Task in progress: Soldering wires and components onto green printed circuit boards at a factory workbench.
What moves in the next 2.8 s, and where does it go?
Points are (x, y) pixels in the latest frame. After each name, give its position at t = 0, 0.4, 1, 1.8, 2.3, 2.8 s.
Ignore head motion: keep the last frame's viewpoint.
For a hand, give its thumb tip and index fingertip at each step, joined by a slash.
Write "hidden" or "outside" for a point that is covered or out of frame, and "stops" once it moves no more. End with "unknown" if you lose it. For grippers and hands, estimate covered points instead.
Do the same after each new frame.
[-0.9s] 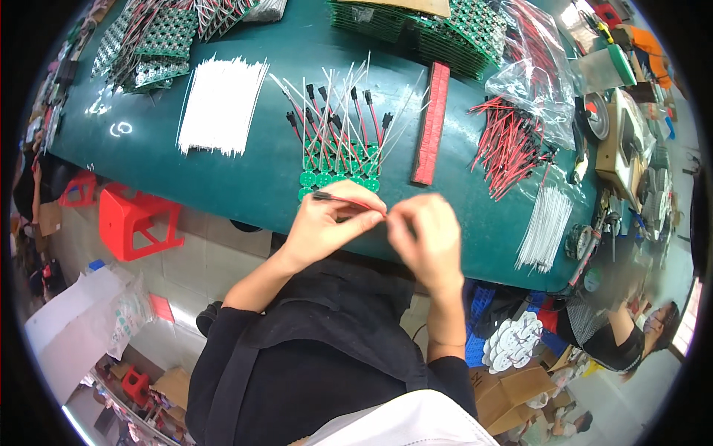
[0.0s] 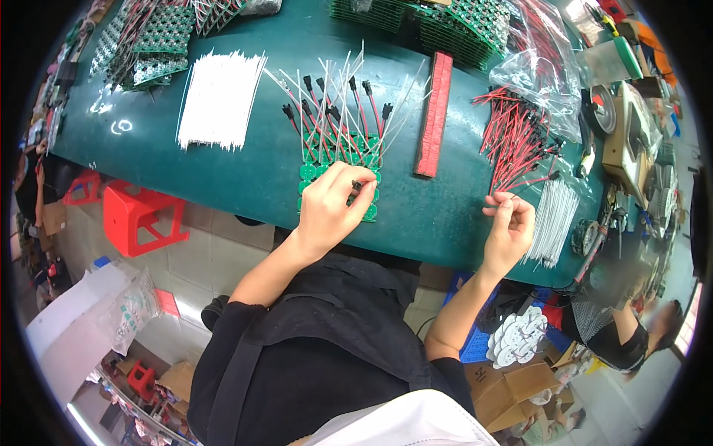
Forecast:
red and black wire with black connector: (358, 186) (354, 184) (356, 181) (371, 147) stops
red and black wire with black connector: (528, 184) (526, 188) (521, 187) (388, 196) (324, 178) (331, 175)
left hand: (370, 183)/(369, 177) (369, 183)/(368, 177) (370, 183)/(368, 180) (389, 212)/(385, 188) (354, 188)/(352, 180) (350, 179)/(347, 172)
right hand: (504, 197)/(502, 202) (497, 203)/(499, 206) (498, 206)/(501, 194) (417, 216)/(416, 209) (476, 185)/(488, 187) (486, 201)/(490, 203)

